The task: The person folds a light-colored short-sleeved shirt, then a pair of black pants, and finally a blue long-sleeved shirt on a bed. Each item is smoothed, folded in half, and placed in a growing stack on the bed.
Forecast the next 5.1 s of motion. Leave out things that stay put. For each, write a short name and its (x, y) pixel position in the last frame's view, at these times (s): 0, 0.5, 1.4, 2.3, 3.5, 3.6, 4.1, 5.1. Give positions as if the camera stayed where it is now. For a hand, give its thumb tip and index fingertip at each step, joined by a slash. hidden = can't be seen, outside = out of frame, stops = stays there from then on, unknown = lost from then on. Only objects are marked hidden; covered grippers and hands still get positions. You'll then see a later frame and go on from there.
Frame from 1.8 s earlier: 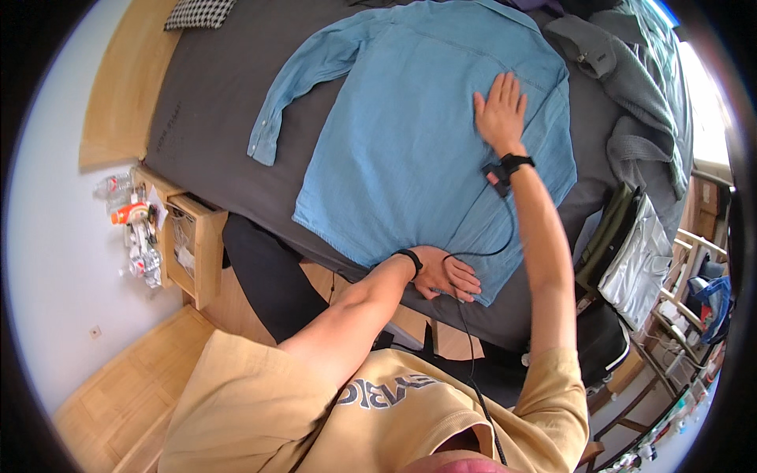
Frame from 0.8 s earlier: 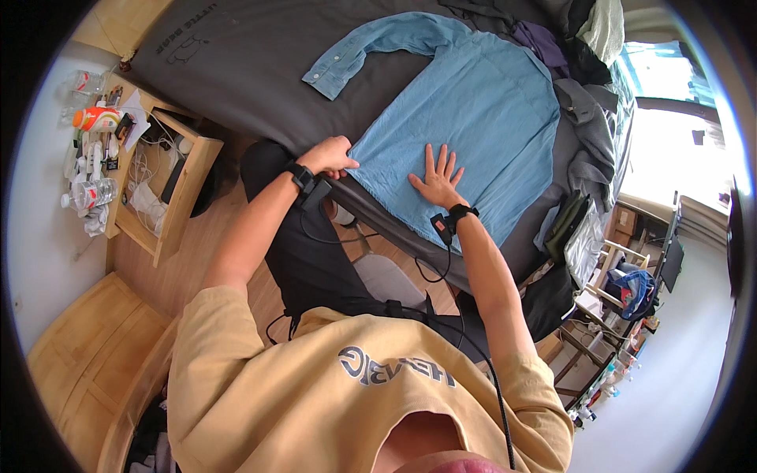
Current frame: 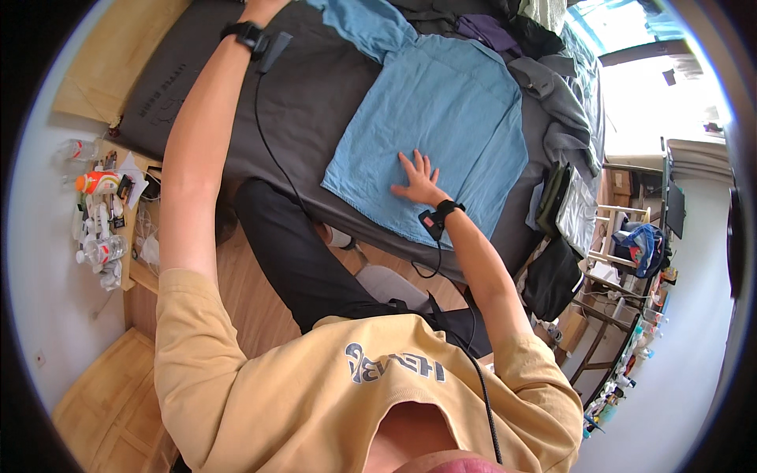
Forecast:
blue long-sleeved shirt: (435, 128) (437, 133) (440, 131) (441, 143) (434, 147) stops
left hand: outside (390, 105)/(378, 116) (378, 64)/(384, 68) (365, 170)/(356, 164) (343, 183)/(336, 173) (342, 182)/(335, 172) (333, 183)/(324, 173) (387, 175)/(387, 152)
right hand: (393, 187)/(403, 156) (464, 159)/(438, 157) (417, 187)/(408, 189) (382, 179)/(378, 183) (373, 197)/(370, 202) (371, 197)/(368, 201) (361, 197)/(359, 202) (398, 177)/(397, 173)

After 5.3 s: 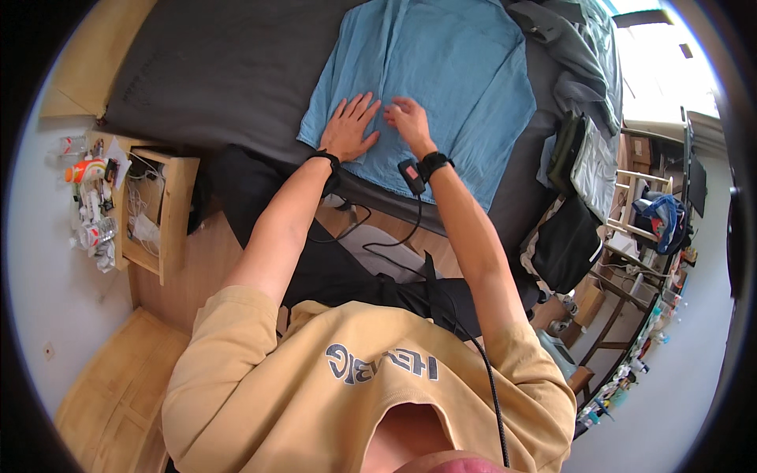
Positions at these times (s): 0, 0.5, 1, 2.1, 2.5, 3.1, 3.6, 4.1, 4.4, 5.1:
left hand: (376, 132)/(378, 101) (357, 123)/(354, 117) (354, 119)/(349, 117) (353, 118)/(349, 116) (356, 122)/(352, 119) (367, 116)/(366, 99) (365, 128)/(365, 104) stops
right hand: (390, 104)/(391, 100) (385, 83)/(385, 87) (372, 98)/(379, 107) (363, 121)/(365, 128) (370, 122)/(368, 127) (387, 85)/(395, 78) (388, 9)/(394, 15) outside outside outside

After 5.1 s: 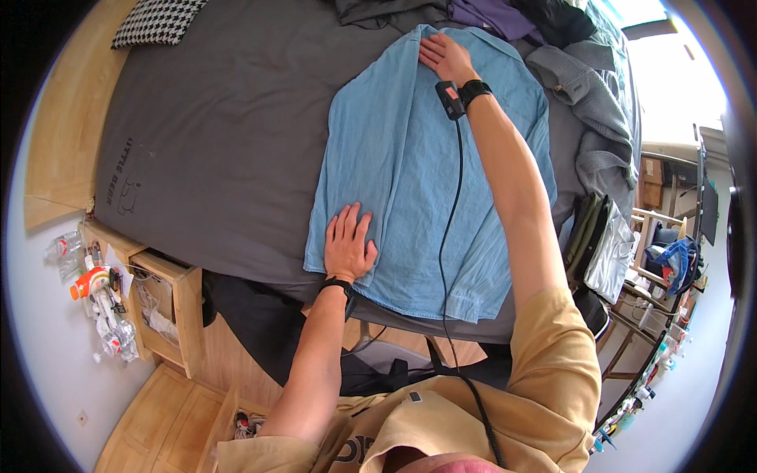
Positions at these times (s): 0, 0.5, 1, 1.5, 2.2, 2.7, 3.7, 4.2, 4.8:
left hand: (371, 242)/(368, 212) (370, 242)/(368, 213) (370, 241)/(368, 212) (372, 242)/(370, 212) (373, 237)/(370, 210) (346, 150)/(327, 142) (348, 116)/(357, 122) (336, 93)/(351, 91) (337, 168)/(334, 165)
right hand: (435, 30)/(426, 36) (407, 43)/(402, 36) (396, 37)/(403, 40) (389, 49)/(403, 28) (373, 177)/(375, 145) (388, 207)/(382, 177) stops

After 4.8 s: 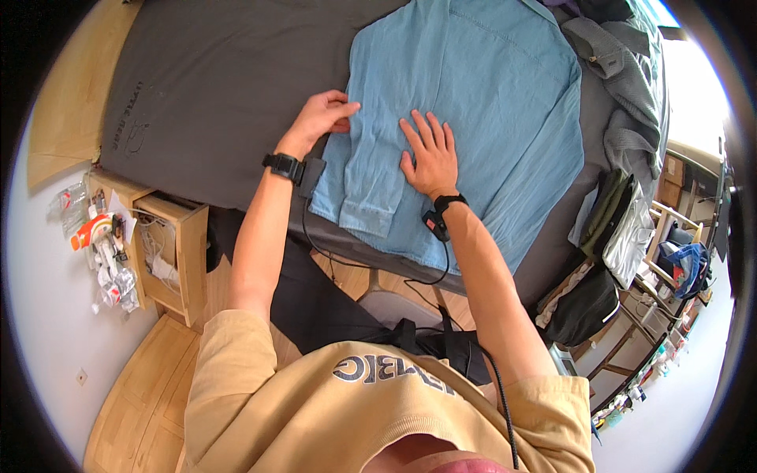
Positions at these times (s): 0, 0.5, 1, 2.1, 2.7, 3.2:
left hand: (358, 106)/(355, 104) (367, 129)/(356, 121) (358, 145)/(344, 135) (328, 170)/(320, 166) (357, 204)/(327, 177) (362, 217)/(331, 183)
right hand: (408, 153)/(403, 121) (387, 171)/(411, 159) (368, 197)/(376, 197) (424, 222)/(420, 219) (363, 52)/(390, 34) (368, 38)/(386, 26)

